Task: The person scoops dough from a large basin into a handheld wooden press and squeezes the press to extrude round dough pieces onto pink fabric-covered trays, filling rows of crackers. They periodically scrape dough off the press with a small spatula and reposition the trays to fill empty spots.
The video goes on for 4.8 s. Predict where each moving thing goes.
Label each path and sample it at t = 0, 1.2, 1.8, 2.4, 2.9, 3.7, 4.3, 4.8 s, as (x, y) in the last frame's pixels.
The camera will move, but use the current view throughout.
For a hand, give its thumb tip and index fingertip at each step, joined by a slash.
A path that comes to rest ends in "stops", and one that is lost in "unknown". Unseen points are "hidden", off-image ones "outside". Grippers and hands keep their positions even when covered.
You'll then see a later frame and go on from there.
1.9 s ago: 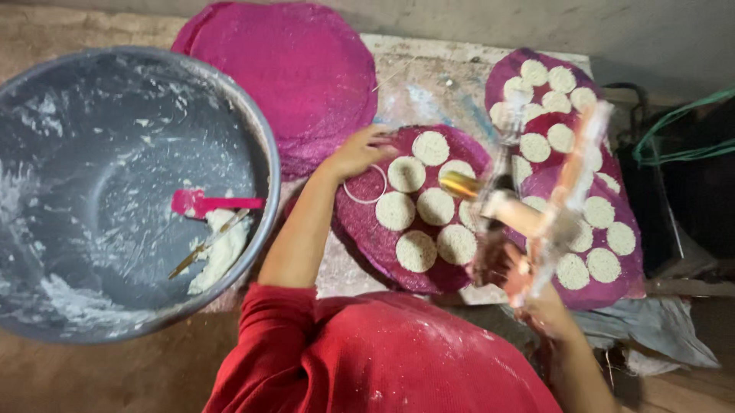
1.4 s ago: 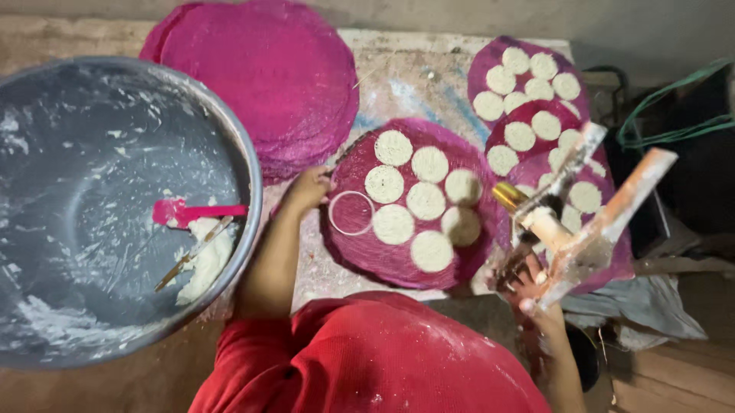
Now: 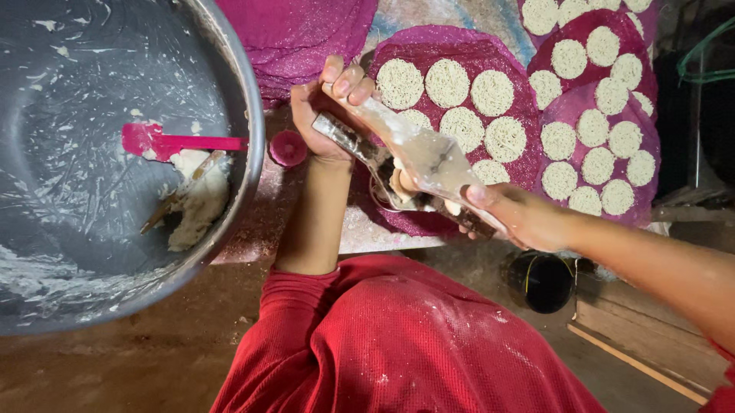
wooden dough press with brass nozzle: (416, 170) (421, 156) (445, 156) (575, 188) (590, 200) (580, 179) (256, 1) (252, 14)
white plastic ring: (393, 190) (393, 190) (393, 190) (401, 184) (395, 186) (393, 180) (283, 211) (284, 208)
left hand: (306, 86)/(327, 90) (337, 65)/(358, 71) (362, 122)/(372, 126) (415, 206)/(411, 181) (406, 187)/(401, 188) (399, 211)/(378, 144) (310, 217)/(269, 180) (360, 160)/(349, 134)
right hand: (473, 189)/(472, 228) (477, 177)/(469, 201) (470, 210)/(457, 212) (582, 260)/(538, 216) (587, 268)/(545, 212) (574, 250)/(538, 199) (262, 58)/(288, 28) (530, 95)/(535, 86)

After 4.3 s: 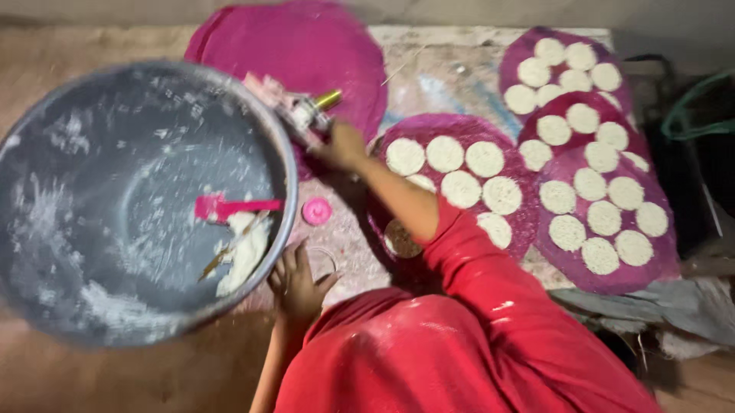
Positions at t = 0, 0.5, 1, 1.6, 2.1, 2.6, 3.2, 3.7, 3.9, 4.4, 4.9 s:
wooden dough press with brass nozzle: (301, 112) (298, 121) (298, 121) (298, 121) (298, 121) (298, 121) (304, 101) (556, 152) (557, 194) (427, 207) (411, 203)
white plastic ring: (315, 268) (315, 266) (315, 266) (315, 266) (315, 266) (315, 266) (315, 266) (398, 215) stops
dark red mesh sheet with dough rounds: (452, 193) (451, 202) (448, 198) (535, 144) (548, 80) (530, 95) stops
left hand: (338, 275)/(304, 243) (380, 223)/(370, 202) (370, 198)/(360, 194) (456, 120)/(448, 117) (485, 44)/(477, 36) (341, 194)/(326, 183) (332, 292)/(321, 285) (394, 240)/(394, 235) (354, 239)/(352, 225) (328, 154)/(358, 161) (326, 162)/(347, 172)
right hand: (303, 149)/(323, 128) (527, 163)/(530, 156) (512, 166)/(519, 163) (608, 94)/(607, 92) (625, 39)/(630, 32) (437, 91)/(436, 74) (319, 145)/(323, 103) (561, 216)/(535, 184) (562, 257)/(535, 225) (480, 210)/(482, 246) (451, 204)/(473, 233)

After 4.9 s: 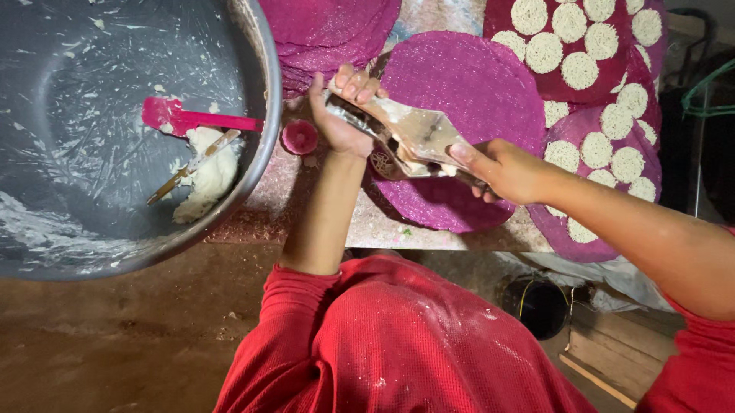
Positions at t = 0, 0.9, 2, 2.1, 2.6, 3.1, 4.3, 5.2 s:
wooden dough press with brass nozzle: (411, 140) (407, 116) (589, 160) (594, 163) (419, 242) (258, 277) outside outside
white plastic ring: (388, 158) (388, 158) (401, 132) (410, 108) (416, 90) stops
small metal dough scraper: (192, 168) (192, 168) (192, 168) (192, 168) (192, 168) (192, 168) hidden (179, 137)
left hand: (315, 72)/(340, 90) (321, 47)/(343, 63) (399, 165)/(389, 89) (409, 141)/(404, 58) (426, 260)/(434, 230) (204, 242)/(214, 218) (6, 138)/outside outside
right hand: (456, 147)/(470, 183) (452, 129)/(461, 155) (589, 212)/(544, 196) (590, 215)/(549, 195) (474, 243)/(481, 205) (340, 271)/(354, 232) (14, 154)/outside (214, 119)/(201, 131)

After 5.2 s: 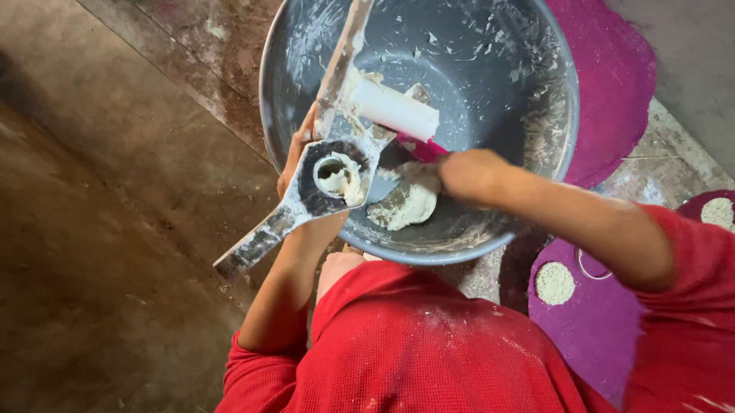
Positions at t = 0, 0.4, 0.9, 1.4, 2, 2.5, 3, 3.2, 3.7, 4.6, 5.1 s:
wooden dough press with brass nozzle: (339, 155) (343, 158) (347, 154) (393, 156) (368, 122) (383, 146) (386, 140) (361, 111) (360, 109) (346, 67) (372, 79)
small metal dough scraper: (416, 174) (420, 170) (418, 201) (479, 174) (459, 160) (434, 181) (417, 177) (439, 151) (425, 158) (445, 141) (477, 65)
left hand: (358, 158)/(315, 104) (358, 156)/(319, 107) (360, 160)/(329, 116) (396, 180)/(396, 118) (402, 156)/(406, 148) (401, 168)/(401, 131) (408, 171)/(405, 111) (374, 144)/(358, 83) (376, 137)/(352, 63) (358, 120)/(352, 77) (379, 155)/(389, 94)
right hand: (445, 178)/(423, 176) (468, 189)/(465, 185) (441, 231)/(433, 225) (521, 185)/(505, 185) (555, 191)/(534, 168) (488, 191)/(467, 177) (458, 181)/(440, 164) (529, 179)/(513, 162) (499, 175)/(481, 159) (482, 167)/(471, 139) (499, 104)/(493, 74)

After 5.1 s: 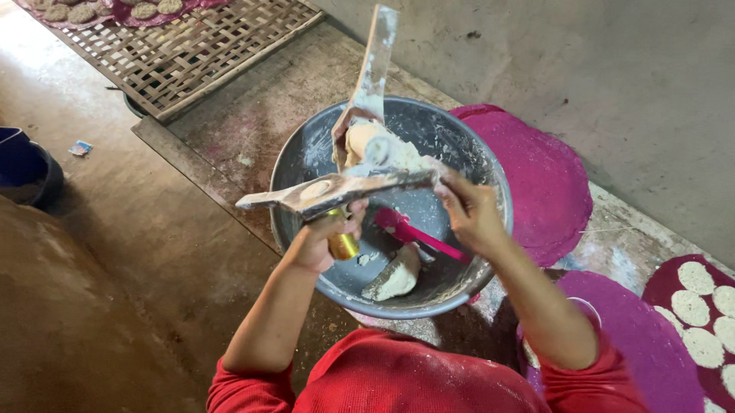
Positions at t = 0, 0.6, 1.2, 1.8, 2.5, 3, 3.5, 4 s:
wooden dough press with brass nozzle: (342, 178) (315, 179) (502, 303) outside outside outside outside (621, 368)
white plastic ring: (581, 319) (581, 319) (581, 319) (581, 319) (581, 319) (568, 353) (565, 362) (565, 362)
round tray covered in purple mesh: (614, 348) (614, 348) (614, 348) (614, 348) (605, 384) (626, 378) stops
small metal dough scraper: (416, 166) (411, 204) (438, 273) stops
left hand: (350, 227)/(356, 188) (343, 207)/(335, 184) (468, 336)/(490, 295) outside (511, 339)/(505, 307) (538, 369)/(557, 358) (532, 315)/(580, 310) (575, 268)/(582, 276)
right hand: (439, 190)/(431, 172) (434, 229)/(430, 211) (601, 289)/(582, 216) outside outside outside outside outside

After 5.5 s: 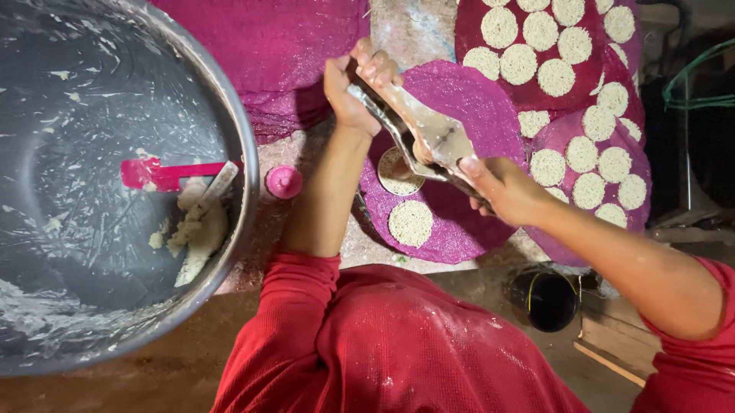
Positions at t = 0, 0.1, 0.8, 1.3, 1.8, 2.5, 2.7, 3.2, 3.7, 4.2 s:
wooden dough press with brass nozzle: (423, 135) (426, 133) (548, 135) (470, 127) (395, 98) (389, 90) (405, 97) (409, 71) (451, 54) (553, 123)
white plastic ring: (401, 171) (401, 171) (401, 161) (393, 124) (393, 124) (393, 124) (393, 124) (393, 124) (393, 124) (397, 115)
left hand: (346, 56)/(360, 62) (347, 54)/(362, 61) (390, 194)/(396, 122) (364, 39)/(413, 48) (290, 23)/(323, 49) (293, 12)/(324, 41) (314, 26)/(344, 43) outside/(350, 11) (363, 89)/(363, 84) (405, 135)/(378, 75)
right hand: (467, 158)/(470, 189) (468, 158)/(470, 182) (576, 199)/(522, 164) (501, 159)/(479, 184) (442, 107)/(451, 146) (434, 104)/(436, 124) (452, 104)/(461, 141) (463, 83)/(469, 118) (490, 85)/(472, 116) (563, 176)/(521, 179)

